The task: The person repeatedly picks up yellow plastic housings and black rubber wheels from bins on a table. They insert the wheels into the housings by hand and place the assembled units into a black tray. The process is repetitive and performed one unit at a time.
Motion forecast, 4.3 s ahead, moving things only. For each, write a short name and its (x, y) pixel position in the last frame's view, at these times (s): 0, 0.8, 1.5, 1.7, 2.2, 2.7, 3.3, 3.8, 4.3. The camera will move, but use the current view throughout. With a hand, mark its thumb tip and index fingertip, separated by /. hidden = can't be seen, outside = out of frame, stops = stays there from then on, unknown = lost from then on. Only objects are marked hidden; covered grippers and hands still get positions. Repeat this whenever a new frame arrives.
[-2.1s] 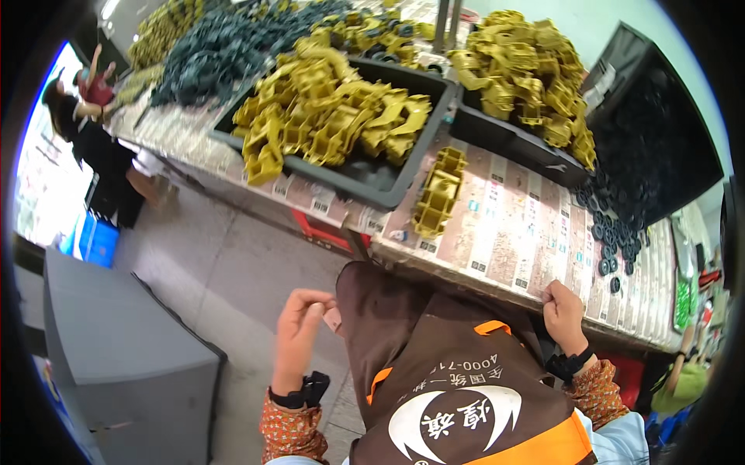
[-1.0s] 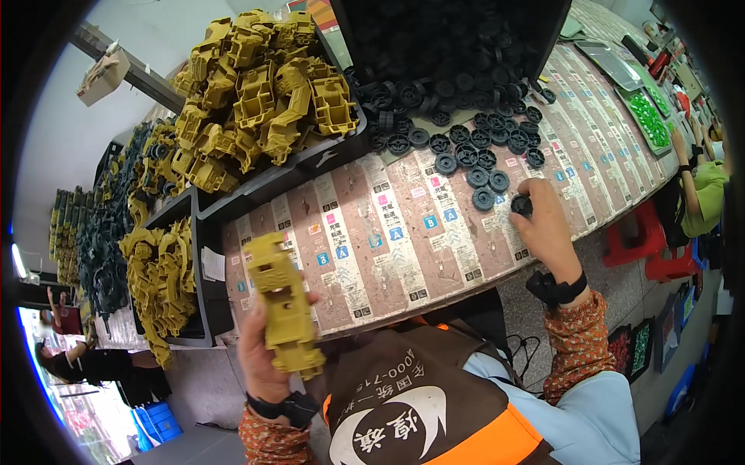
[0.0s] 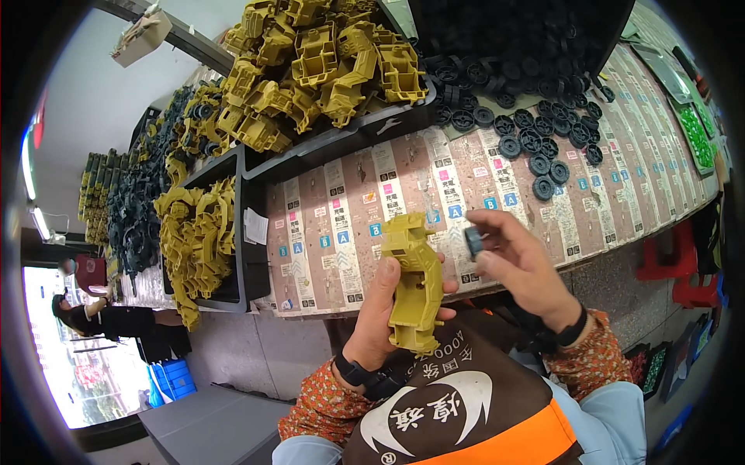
yellow plastic housing: (413, 282) (425, 296) (409, 271) (394, 263) (379, 260) (377, 262) (380, 259) (419, 301) (402, 240)
black wheel: (473, 242) (440, 251) (422, 215) (387, 208) (358, 210) (351, 215) (366, 222) hidden hidden
black wheel: (544, 187) (544, 187) (546, 186) (541, 189) (430, 272) (427, 271) hidden hidden hidden
left hand: (388, 259)/(424, 244) (421, 279)/(411, 243) (410, 255)/(419, 246) (382, 248)/(409, 239) (383, 255)/(376, 234) (389, 260)/(371, 237) (404, 263)/(355, 235) (424, 309)/(422, 245) (390, 236)/(400, 203)
right hand: (483, 258)/(473, 218) (460, 284)/(448, 238) (549, 197)/(550, 178) (541, 200)/(546, 177) (443, 282)/(424, 259) (439, 279)/(420, 256) (446, 332)/(411, 264) (455, 281)/(439, 245) (475, 281)/(469, 279)

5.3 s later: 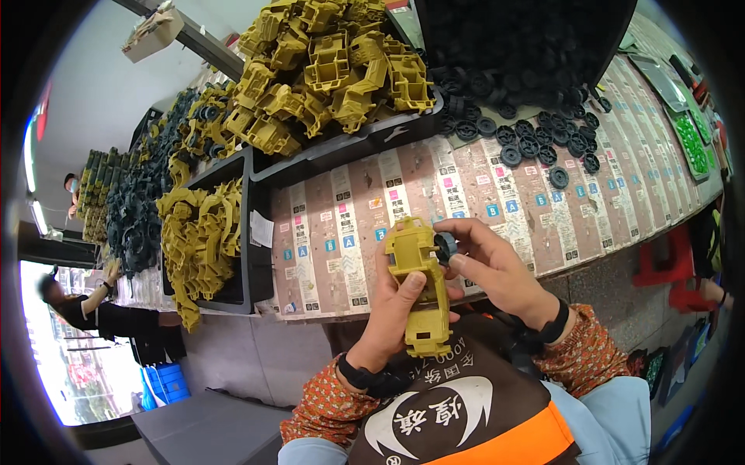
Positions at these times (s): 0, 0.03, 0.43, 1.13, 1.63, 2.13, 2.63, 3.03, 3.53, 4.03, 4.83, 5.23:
yellow plastic housing: (420, 287) (420, 287) (430, 291) (462, 291) (397, 260) (388, 260) (383, 260) (377, 257) (322, 225) (177, 120) hidden hidden
black wheel: (443, 246) (446, 248) (452, 253) (487, 261) (397, 214) (384, 216) (374, 216) (371, 217) hidden hidden hidden hidden
black wheel: (559, 178) (559, 178) (559, 178) (559, 178) (497, 231) (442, 283) (438, 279) (429, 277) (369, 267) hidden hidden hidden
left hand: (421, 271)/(406, 236) (423, 273)/(405, 236) (440, 282)/(408, 236) (472, 277)/(442, 228) (397, 241)/(400, 223) (396, 244)/(390, 230) (399, 247)/(349, 219) (396, 248)/(342, 223) (315, 201)/(306, 184) (155, 123)/(165, 123) (255, 247)/(230, 210) (252, 221)/(235, 196)
right hand: (455, 261)/(439, 228) (454, 262)/(439, 229) (463, 276)/(450, 240) (521, 248)/(503, 221) (503, 249)/(496, 216) (452, 301)/(436, 263) (454, 297)/(437, 264) (458, 314)/(431, 270) (479, 274)/(451, 249) (508, 264)/(495, 253) (514, 267)/(498, 247) (511, 267)/(495, 247)

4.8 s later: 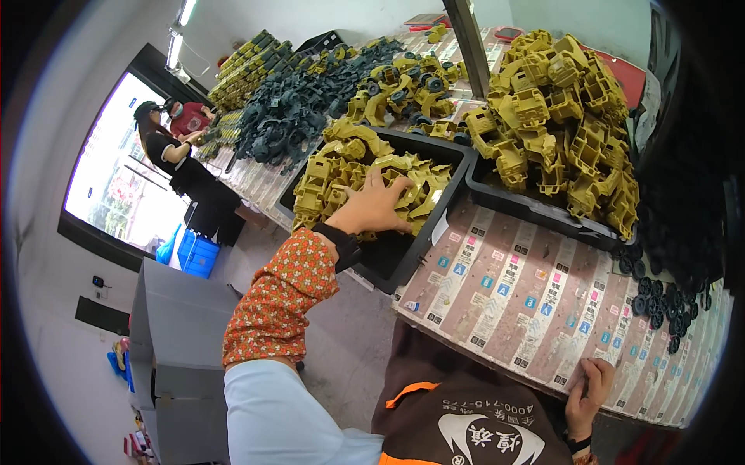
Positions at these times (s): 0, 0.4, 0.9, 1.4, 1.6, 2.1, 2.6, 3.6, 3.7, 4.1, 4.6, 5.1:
yellow plastic housing: hidden hidden hidden hidden (395, 197) (458, 281) (524, 315) (527, 326) (527, 327) (533, 329) (532, 338) (511, 347)
yellow plastic housing: hidden hidden hidden (409, 182) (410, 169) (588, 292) (599, 320) (603, 310) stops
black wheel: (639, 306) (639, 306) (639, 306) (639, 306) (639, 306) (639, 306) (639, 306) (620, 339) (621, 341) (596, 354) (558, 345) (566, 344)
left hand: (410, 230)/(405, 183) (419, 207)/(414, 173) (407, 208)/(415, 175) (418, 195)/(415, 174) (410, 176)/(403, 159) (534, 305)/(561, 289) (550, 351)/(590, 347) (521, 351)/(568, 329) (518, 347)/(562, 326) (527, 301)/(554, 302) (534, 347)/(536, 293) (518, 320)/(530, 316)
right hand: (583, 386)/(586, 365) (582, 385)/(585, 363) (582, 384)/(586, 362) (583, 383)/(586, 361) (582, 384)/(585, 362) (580, 381)/(585, 363) (640, 321)/(647, 306) (616, 349)/(628, 327) (615, 351)/(627, 329) (592, 367)/(598, 339) (547, 359)/(565, 331) (560, 359)/(571, 326)

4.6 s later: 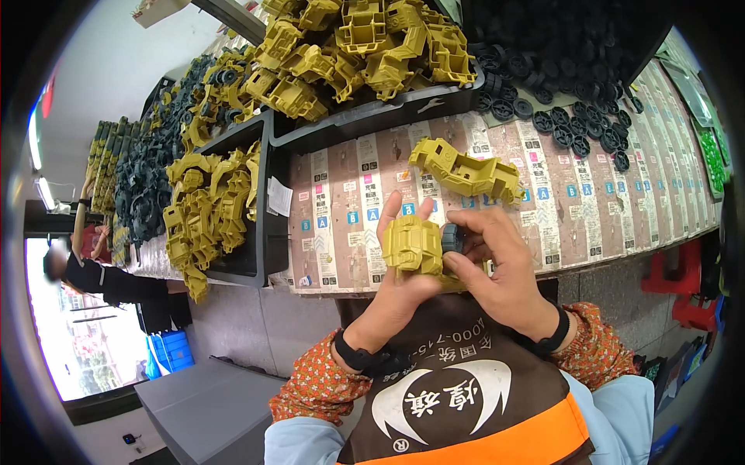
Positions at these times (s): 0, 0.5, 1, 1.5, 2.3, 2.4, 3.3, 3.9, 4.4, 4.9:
yellow plastic housing: (417, 249) (412, 267) (430, 284) (441, 286) (424, 271) (422, 270) (408, 245) (416, 246) (458, 260) (452, 212)
black wheel: (452, 238) (463, 232) (460, 237) (463, 243) (437, 216) (436, 214) (401, 188) (421, 197) (458, 228) (494, 261)
black wheel: (562, 136) (562, 136) (562, 136) (562, 136) (560, 140) (559, 142) (456, 264) hidden hidden hidden
left hand: (415, 258)/(399, 200) (395, 238)/(417, 223) (436, 260)/(425, 234) (453, 270)/(435, 233) (432, 250)/(414, 218) (430, 248)/(413, 217) (413, 229)/(382, 202) (428, 234)/(382, 201) (400, 243)/(427, 200) (402, 210)/(426, 182)
right hand: (453, 260)/(452, 220) (470, 251)/(461, 210) (469, 252)/(457, 215) (480, 273)/(468, 226) (558, 145)/(559, 127) (557, 147)/(558, 129) (470, 283)/(453, 248) (476, 310)/(450, 259) (517, 250)/(509, 226) (567, 145)/(568, 143)

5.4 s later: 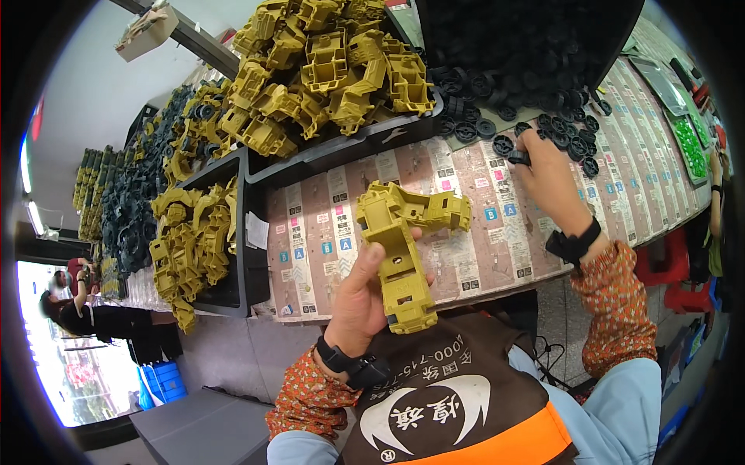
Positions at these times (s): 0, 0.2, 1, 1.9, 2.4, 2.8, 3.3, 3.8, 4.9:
yellow plastic housing: (396, 260) (409, 275) (421, 287) (399, 260) (378, 251) (371, 254) (361, 255) (166, 146) hidden
yellow plastic housing: (424, 208) (424, 208) (424, 208) (424, 208) (424, 208) (424, 208) (424, 208) (424, 208) (422, 230)
black wheel: (392, 319) (405, 339) (421, 347) hidden hidden hidden hidden hidden hidden
black wheel: hidden (382, 244) (398, 264) (370, 233) hidden hidden hidden hidden hidden
black wheel: (519, 157) (464, 218) (437, 251) (409, 220) (371, 204) (364, 211) hidden hidden hidden
black wheel: (503, 145) (503, 145) (503, 145) (502, 145) (433, 267) (431, 276) hidden hidden hidden
left hand: (370, 242)/(399, 220) (407, 262)/(407, 234) (425, 279)/(410, 246) (402, 253)/(403, 231) (392, 244)/(384, 223) (392, 251)/(370, 231) (386, 253)/(342, 224) (149, 140)/(155, 138) (420, 269)/(408, 210)
right hand: (524, 164)/(525, 148) (470, 226)/(463, 206) (453, 265)/(445, 239) (504, 145)/(506, 134) (443, 274)/(438, 251) (445, 290)/(437, 265) (441, 295)/(415, 277) (531, 256)/(520, 250) (550, 157)/(549, 147)

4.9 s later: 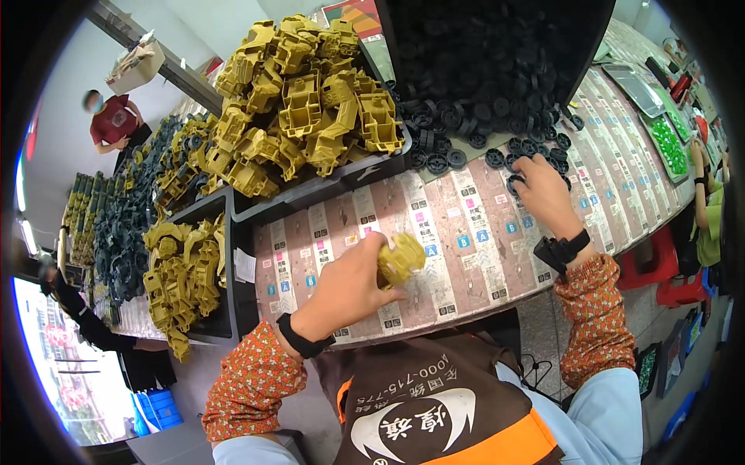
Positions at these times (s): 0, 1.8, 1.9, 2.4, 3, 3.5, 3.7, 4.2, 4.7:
yellow plastic housing: (398, 260) (399, 314) (401, 314) (401, 307) (348, 271) (354, 275) (356, 263) (273, 228) (265, 229)
black wheel: (516, 184) (417, 270) (414, 272) (417, 263) (331, 224) (344, 228) (348, 221) hidden hidden
black wheel: hidden (489, 179) (489, 179) (489, 179) (443, 244) (400, 294) (396, 287) (303, 223) hidden
left hand: (399, 297)/(385, 243) (410, 304)/(389, 279) (412, 303)/(391, 279) (405, 293)/(397, 275) (339, 259)/(347, 246) (359, 264)/(342, 244) (364, 255)/(336, 234) (240, 224)/(252, 202) (242, 222)/(232, 216)
right hand: (523, 180)/(522, 170) (430, 288)/(417, 255) (433, 301)/(418, 259) (468, 233)/(456, 224) (453, 246)/(445, 228) (420, 308)/(405, 278) (423, 304)/(400, 270) (427, 280)/(410, 266) (346, 359)/(341, 325)

